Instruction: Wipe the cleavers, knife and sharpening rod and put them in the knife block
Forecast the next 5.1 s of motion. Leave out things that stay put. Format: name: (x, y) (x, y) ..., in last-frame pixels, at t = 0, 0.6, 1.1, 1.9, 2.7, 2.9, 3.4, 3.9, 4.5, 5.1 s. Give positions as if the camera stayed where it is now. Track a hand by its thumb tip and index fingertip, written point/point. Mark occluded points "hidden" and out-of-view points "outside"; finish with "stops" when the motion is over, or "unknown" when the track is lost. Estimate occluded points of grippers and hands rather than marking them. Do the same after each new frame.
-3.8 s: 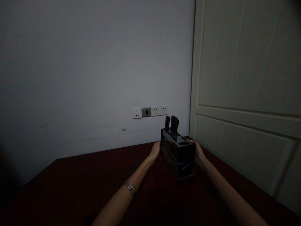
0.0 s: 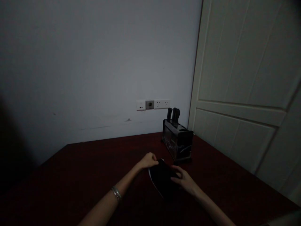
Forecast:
black cloth with white edge: (164, 180) (176, 187) (178, 191) (176, 182) stops
left hand: (156, 163)/(156, 163) (169, 167)/(170, 162) (178, 193)/(177, 173) (132, 156)/(131, 153) unknown
right hand: (171, 178)/(170, 167) (190, 193)/(190, 186) (178, 197)/(174, 179) (134, 159)/(136, 150) (130, 159)/(132, 154) stops

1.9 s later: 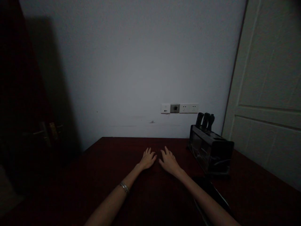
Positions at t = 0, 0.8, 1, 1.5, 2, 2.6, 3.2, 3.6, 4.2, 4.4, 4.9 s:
right hand: (160, 159)/(161, 151) (155, 159)/(156, 155) (155, 159)/(156, 154) (155, 158)/(156, 154) (155, 158)/(156, 154) (155, 158)/(156, 154) (155, 157)/(156, 153) (165, 133)/(162, 130) (217, 141)/(214, 135) (218, 143)/(219, 134) (218, 143)/(222, 132)

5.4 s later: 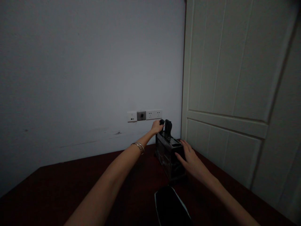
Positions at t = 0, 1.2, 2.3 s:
cleaver with black handle: (162, 127) (163, 121) (139, 120)
left hand: (164, 126)/(164, 124) (165, 109)/(163, 108) (137, 102)/(133, 100)
right hand: (177, 153)/(179, 140) (188, 138)/(190, 126) (133, 184)/(129, 173)

